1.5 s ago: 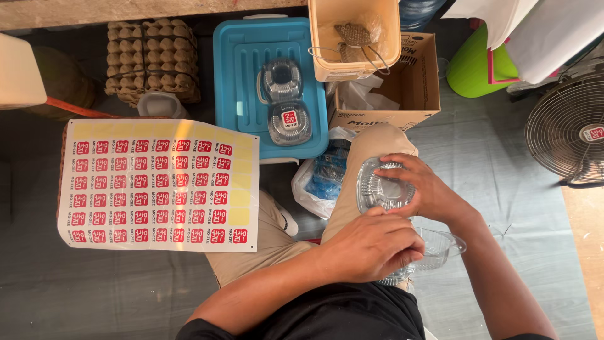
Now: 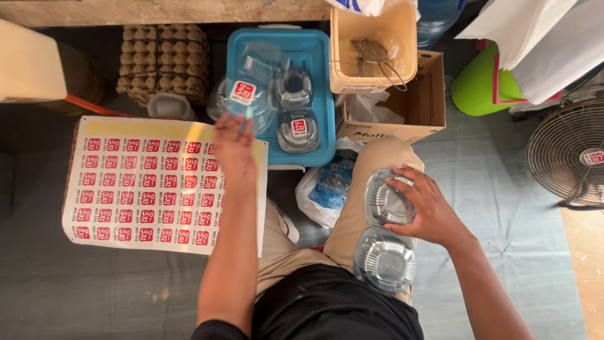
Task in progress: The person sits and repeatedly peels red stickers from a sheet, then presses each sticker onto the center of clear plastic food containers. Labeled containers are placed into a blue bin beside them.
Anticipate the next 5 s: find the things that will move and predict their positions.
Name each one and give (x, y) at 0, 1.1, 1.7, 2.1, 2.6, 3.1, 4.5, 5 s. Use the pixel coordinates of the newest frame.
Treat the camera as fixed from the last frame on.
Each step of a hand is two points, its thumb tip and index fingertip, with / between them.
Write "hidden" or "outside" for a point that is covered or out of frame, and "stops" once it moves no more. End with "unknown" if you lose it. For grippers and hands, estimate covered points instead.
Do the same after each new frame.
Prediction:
clear plastic clamshell container: (250, 83) (294, 112) stops
red and white logo sticker: (244, 240) (244, 240) (244, 240) (244, 240) (244, 240) (245, 240) (240, 247) (240, 252)
left hand: (233, 122)/(228, 116) (307, 141)/(309, 147) (332, 152)/(319, 131) (196, 217)/(193, 208) (240, 244)/(223, 227) (245, 242)/(224, 225) (238, 241)/(235, 219) (221, 238)/(231, 223)
right hand: (387, 228)/(388, 181) (385, 228)/(387, 181) (387, 234)/(392, 179) (300, 227)/(292, 210) (253, 252)/(257, 223) (255, 237)/(258, 220) (251, 243)/(254, 242) (252, 249)/(256, 248)

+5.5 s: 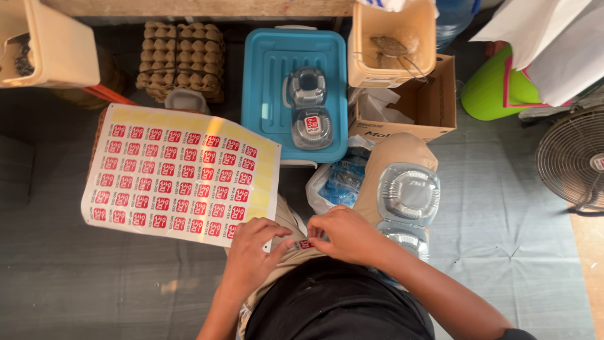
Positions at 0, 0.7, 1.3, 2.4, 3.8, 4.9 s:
red and white logo sticker: (305, 245) (344, 237) (353, 202) (422, 188) (414, 189) (413, 192)
left hand: (290, 242)/(287, 235) (324, 235)/(318, 232) (338, 222)/(336, 211) (408, 194)/(399, 198) (406, 202)/(386, 159) (407, 204)/(406, 166)
right hand: (311, 243)/(316, 239) (342, 229)/(341, 224) (366, 203)/(365, 199) (419, 195)/(422, 198) (413, 206)/(412, 184) (413, 211)/(420, 188)

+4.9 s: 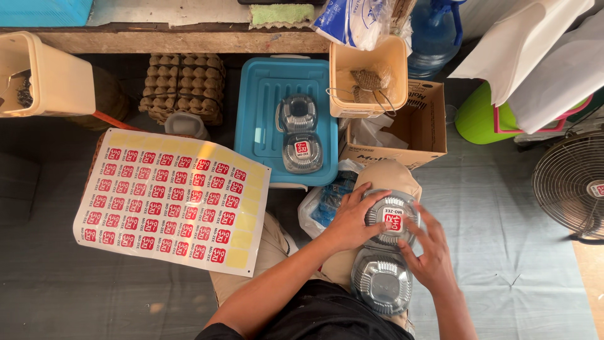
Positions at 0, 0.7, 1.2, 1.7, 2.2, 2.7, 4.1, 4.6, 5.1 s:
clear plastic clamshell container: (387, 250) (391, 246) (431, 314) (253, 148) (291, 118) (299, 127) (300, 133) stops
sheet of red stickers: (173, 200) (173, 200) (173, 200) (173, 200) (173, 200) (173, 200) (180, 204) (208, 227) (205, 217)
red and white logo sticker: (393, 220) (398, 240) (325, 192) (264, 152) (286, 120) (297, 133) (302, 148) stops
left hand: (389, 231)/(389, 193) (397, 243)/(399, 211) (439, 334)/(446, 312) (232, 143)/(239, 143) (278, 142)/(280, 139) (295, 152)/(296, 149) (197, 264)/(183, 255) (175, 285)/(162, 269) (261, 240)/(238, 213)
right hand: (397, 239)/(403, 215) (413, 244)/(424, 212) (391, 245)/(390, 223) (383, 242)/(387, 226) (383, 243)/(387, 228) (383, 242)/(386, 228) (267, 217)/(264, 193) (268, 229)/(279, 198) (274, 230)/(261, 205)

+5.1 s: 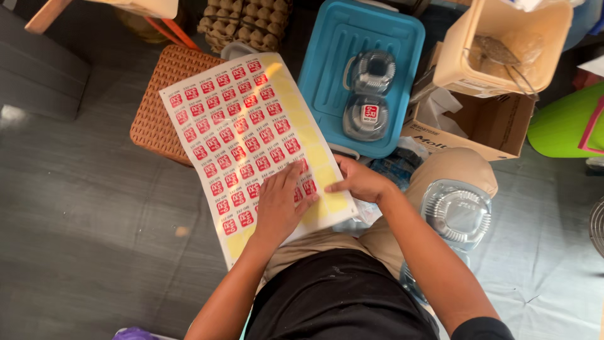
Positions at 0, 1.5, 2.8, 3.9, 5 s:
sheet of red stickers: (257, 159) (251, 157) (240, 151) stops
red and white logo sticker: (309, 186) (305, 184) (392, 185) (469, 212) (473, 212)
left hand: (315, 198)/(298, 164) (306, 187)/(301, 190) (363, 188)/(357, 176) (427, 214)/(421, 195) (463, 223)/(470, 204)
right hand: (327, 190)/(316, 162) (315, 190)/(308, 158) (439, 219)/(449, 207) (453, 227)/(458, 217) (467, 230)/(485, 210)

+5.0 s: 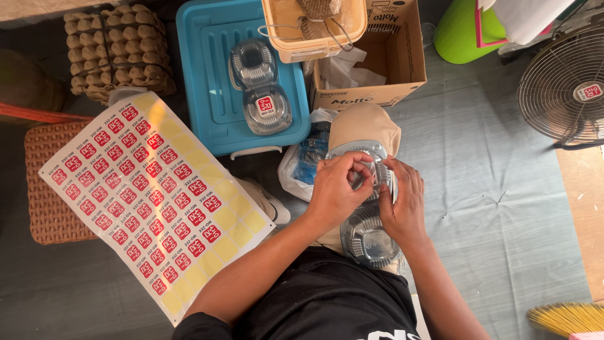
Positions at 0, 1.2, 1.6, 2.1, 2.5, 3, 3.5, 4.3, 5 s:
red and white logo sticker: (364, 175) (378, 180) (379, 185) (381, 194) (384, 198) (382, 191) (380, 183) (374, 176) (370, 176)
left hand: (373, 182)/(371, 162) (364, 179)/(365, 166) (366, 177)/(365, 166) (367, 180)/(369, 167) (368, 180)/(374, 169) (366, 179)/(373, 171) (370, 180)/(364, 177) (365, 164)/(360, 164) (363, 166)/(355, 166)
right hand: (384, 184)/(387, 160) (391, 181)/(383, 178) (390, 189)/(385, 188) (390, 200)/(389, 202) (395, 205)/(394, 208) (403, 216)/(405, 208) (409, 206)/(385, 194) (397, 206)/(374, 193) (392, 208)/(371, 191)

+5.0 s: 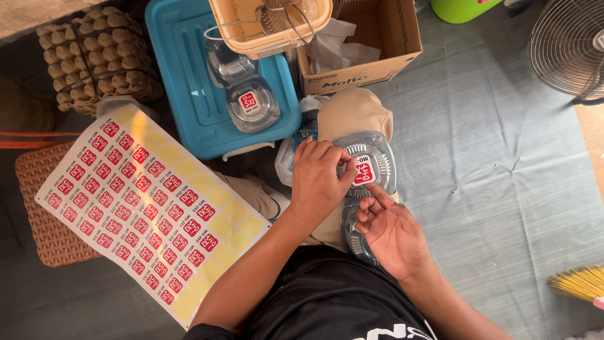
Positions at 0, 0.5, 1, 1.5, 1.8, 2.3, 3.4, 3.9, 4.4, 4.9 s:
clear plastic clamshell container: (366, 195) (366, 195) (366, 195) (369, 201) (367, 199) (366, 199) (364, 205) (365, 206) (365, 204) (365, 210)
red and white logo sticker: (362, 171) (362, 170) (359, 169) (360, 171) (358, 169) (357, 169) (357, 174) (359, 177) (357, 175) (353, 180)
left hand: (353, 161)/(344, 163) (354, 160)/(336, 160) (358, 172)/(341, 154) (365, 191)/(341, 157) (366, 169)/(336, 146) (360, 175)/(341, 130) (357, 177)/(345, 147) (356, 180)/(345, 151) (354, 180)/(344, 152) (351, 185)/(342, 154)
right hand: (388, 203)/(366, 185) (388, 200)/(366, 184) (384, 201)/(362, 183) (410, 201)/(413, 183) (378, 161)/(387, 125) (399, 155)/(383, 131) (374, 162)/(375, 132) (377, 155)/(376, 130) stops

